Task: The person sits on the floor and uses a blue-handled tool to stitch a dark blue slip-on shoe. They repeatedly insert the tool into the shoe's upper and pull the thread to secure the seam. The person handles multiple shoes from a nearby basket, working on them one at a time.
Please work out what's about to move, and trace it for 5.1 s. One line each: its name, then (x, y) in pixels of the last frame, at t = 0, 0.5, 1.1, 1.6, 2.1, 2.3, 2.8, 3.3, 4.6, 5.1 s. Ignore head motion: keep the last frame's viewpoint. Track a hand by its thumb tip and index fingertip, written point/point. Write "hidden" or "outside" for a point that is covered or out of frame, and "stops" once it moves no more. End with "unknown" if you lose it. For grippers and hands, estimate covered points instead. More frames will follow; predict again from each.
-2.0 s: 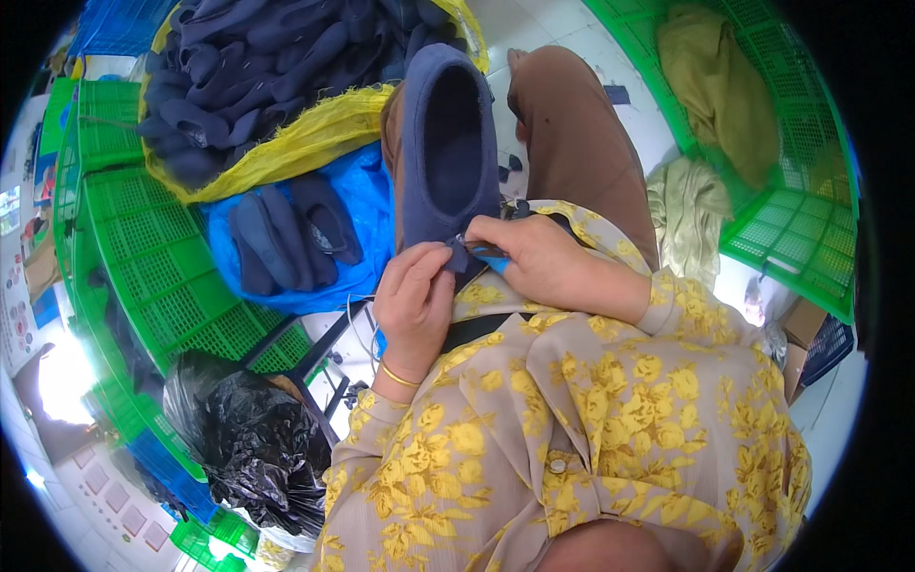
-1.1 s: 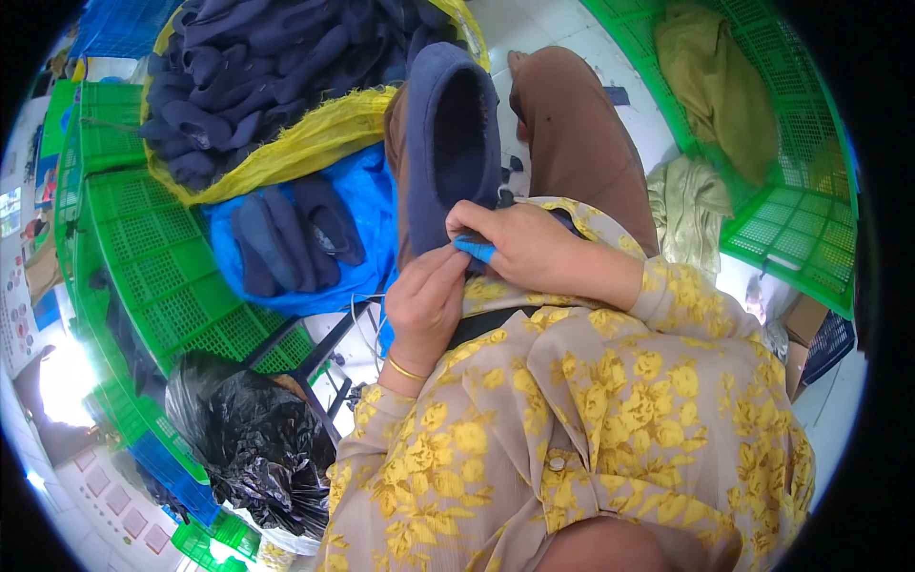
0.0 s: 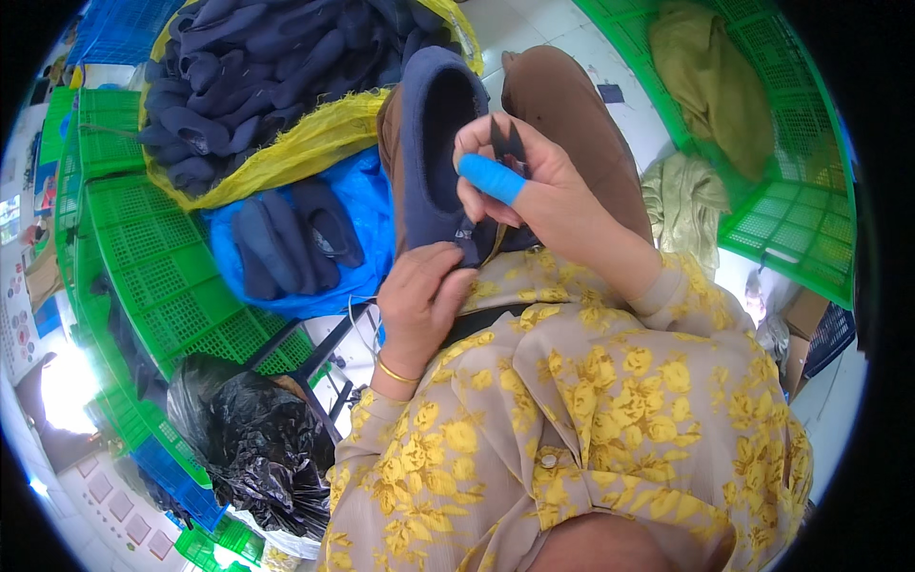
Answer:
navy slip-on shoe with bow: (437, 157) (406, 159) (464, 199) (464, 199) (464, 199) (464, 199) (464, 199) (483, 188) (497, 192) (503, 189)
black thread snips: (508, 152) (595, 162) (600, 192) (613, 206) (642, 212) (648, 220) (649, 225) hidden (620, 125) (645, 163)
left hand: (461, 268)/(457, 257) (434, 217)/(431, 206) (400, 125)/(396, 124) (408, 129)/(409, 130) (349, 100)/(353, 99) (382, 86)/(383, 81) (423, 93)/(418, 78) (491, 131)/(482, 129) (492, 125)/(487, 133) (526, 152)/(508, 128)
right hand: (471, 175)/(460, 163) (538, 184)/(531, 169) (564, 202)/(563, 196) (578, 215)/(577, 208) (610, 214)/(608, 210) (616, 221)/(615, 218) (617, 224)/(616, 222) (683, 231)/(681, 229) (580, 126)/(609, 156) (637, 161)/(638, 149)

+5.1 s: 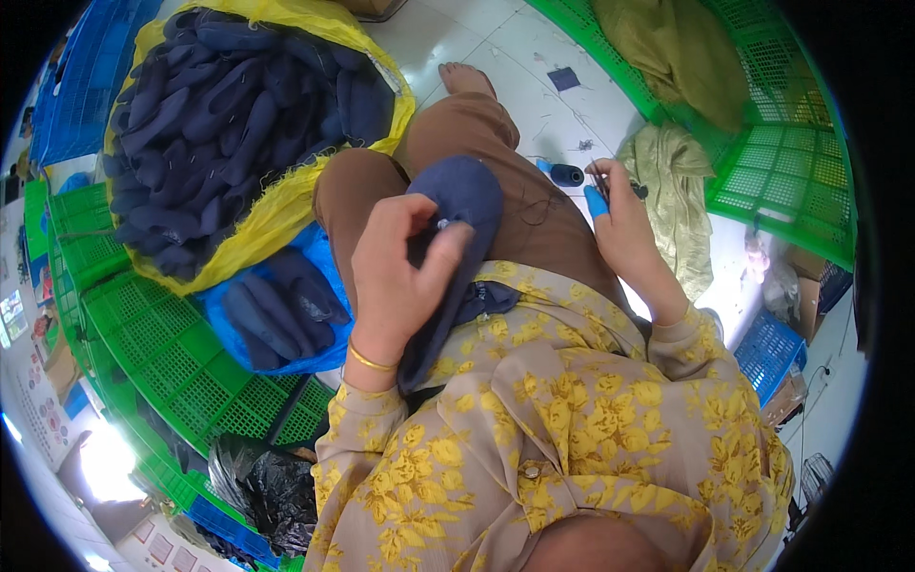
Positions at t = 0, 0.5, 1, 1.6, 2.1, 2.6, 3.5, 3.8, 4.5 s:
black thread snips: (603, 186) (501, 236) (492, 237) (498, 235) (493, 232) (488, 226) (487, 226) (483, 221) (458, 220)
sewing needle with thread: (588, 174) (460, 231) (457, 232) (460, 229) (455, 227) (453, 222) (459, 224) (458, 222) hidden
left hand: (458, 231)/(434, 212) (425, 223)/(420, 219) (424, 220)/(420, 215) (426, 218)/(430, 209) (426, 215)/(431, 209) (431, 209)/(439, 209) (428, 211)/(443, 213) (428, 212)/(443, 213) (443, 215)/(453, 210)
right hand: (594, 187)/(593, 171) (499, 250)/(476, 239) (488, 247)/(472, 239) (486, 244)/(468, 236) (483, 241)/(465, 231) (475, 233)/(460, 221) (499, 240)/(481, 216) (495, 238)/(480, 214) (469, 215)/(455, 205)

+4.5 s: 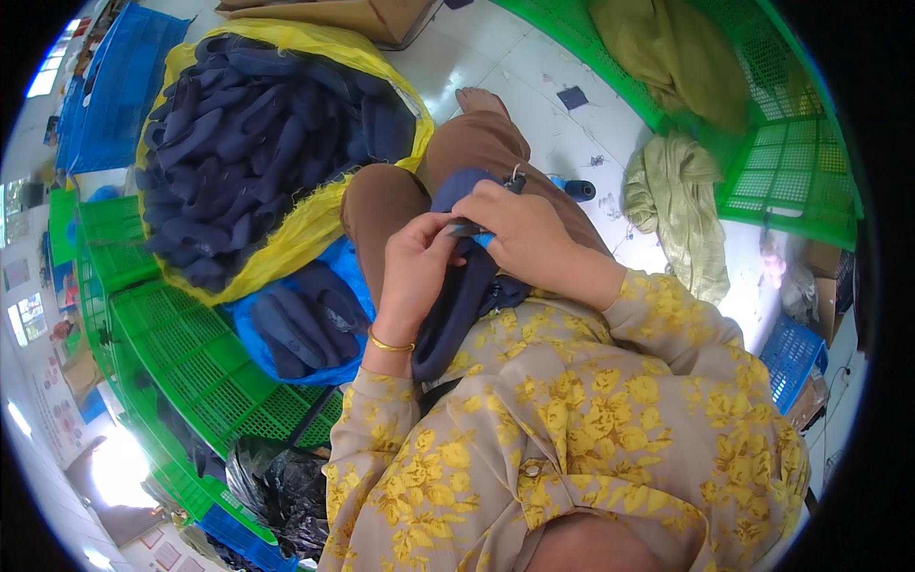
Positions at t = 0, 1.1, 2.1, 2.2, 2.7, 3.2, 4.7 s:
navy slip-on shoe with bow: (460, 275) (479, 260) (462, 271) (462, 269) (476, 261) (480, 257) (484, 250)
black thread snips: (469, 229) hidden (482, 226) (484, 234) (578, 135) (675, 186) (549, 234)
left hand: (456, 225)/(465, 222) (458, 209)/(453, 208) (454, 244)/(460, 239) (455, 243)/(459, 240) (446, 236)/(453, 234) (453, 232)/(451, 235) (491, 259)/(489, 261)

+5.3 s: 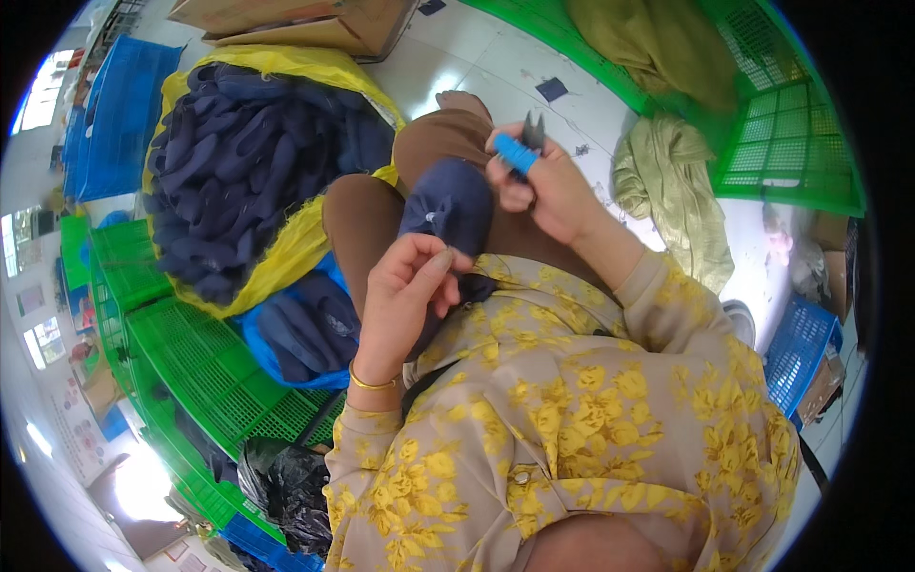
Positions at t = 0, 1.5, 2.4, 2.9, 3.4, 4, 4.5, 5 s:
navy slip-on shoe with bow: (443, 246) (449, 248) (444, 259) (434, 253) (419, 250) (366, 231) (368, 243) (291, 326)
black thread snips: (530, 140) hidden (456, 224) (490, 209) (526, 193) (385, 177) (434, 142) (460, 129)
left hand: (450, 255)/(451, 256) (439, 218)/(437, 213) (433, 221)/(433, 225) (419, 271)/(413, 269) (407, 349)/(411, 332) (420, 305)/(416, 288) (424, 332)/(411, 315) (320, 360)/(304, 354)
right hand: (506, 145)/(496, 147) (775, 83)/(756, 57) (482, 241)/(477, 223) (477, 218)/(458, 192) (505, 204)/(498, 195) (370, 197)/(380, 185) (410, 157)/(416, 149) (436, 143)/(437, 139)

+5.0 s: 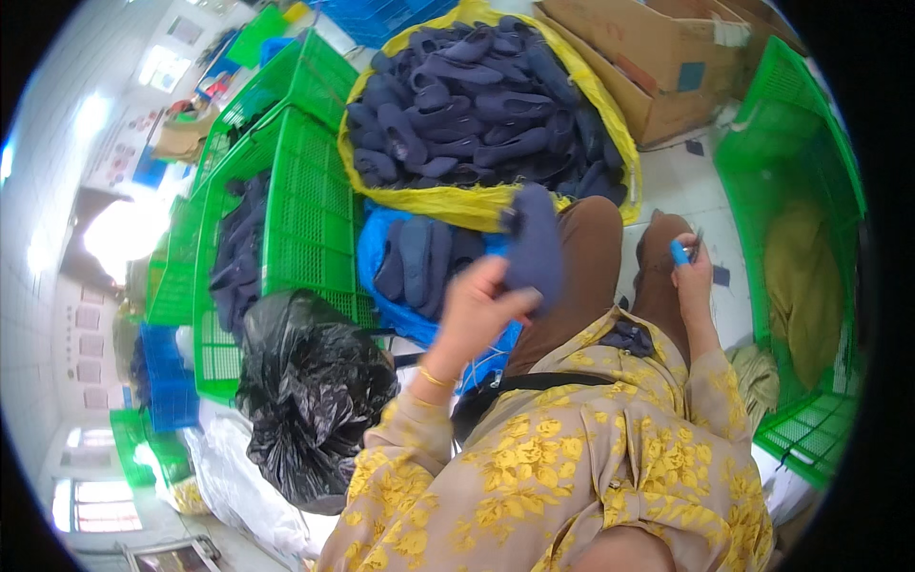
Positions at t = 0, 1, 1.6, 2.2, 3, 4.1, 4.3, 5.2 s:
black thread snips: (695, 249) (697, 262) (681, 256) (686, 285) (690, 331) (651, 336) (671, 328) (671, 358)
plain navy slip-on shoe: (413, 260) (407, 259) (500, 192) (640, 276) (662, 285) stops
left hand: (528, 293)/(518, 278) (421, 275)/(403, 277) (516, 233)/(493, 224) (613, 301)/(628, 295) (606, 275)/(613, 272) (604, 358)/(615, 354) (605, 338)/(615, 338) (633, 324)/(637, 315)
right hand: (676, 244)/(678, 242) (679, 261)/(682, 257) (661, 258)/(663, 254) (632, 344)/(630, 329) (667, 335)/(668, 336) (649, 350)/(643, 332) (650, 336)/(647, 329) (658, 353)/(658, 332)

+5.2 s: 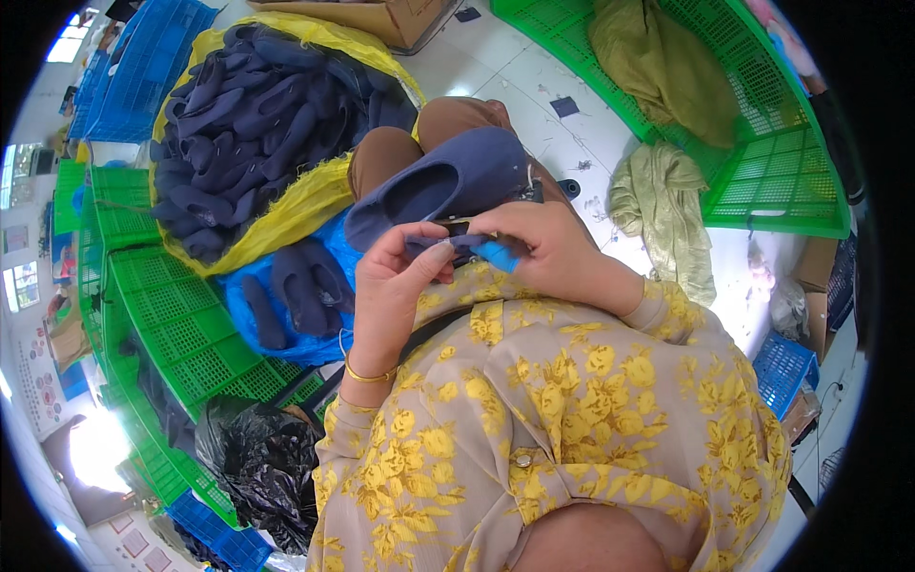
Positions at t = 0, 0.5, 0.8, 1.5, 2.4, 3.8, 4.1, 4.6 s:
black thread snips: (512, 247) (511, 253) (497, 263) (503, 279) (496, 273) (536, 297) (525, 296) (517, 294)
navy bow with silver center: (457, 246) (458, 262) (463, 270) (467, 267) (466, 264) (467, 305) stops
left hand: (440, 246)/(442, 231) (449, 269)/(444, 252) (438, 249)/(449, 258) (453, 251)/(463, 267) (456, 258)/(466, 259) (452, 303)/(459, 292) (454, 303)/(452, 291) (461, 306)/(458, 289)
right hand: (496, 251)/(474, 234) (486, 285)/(473, 241) (470, 290)/(464, 255) (482, 285)/(479, 255) (476, 288)/(474, 250) (542, 296)/(497, 290) (517, 301)/(485, 289) (523, 299)/(477, 294)

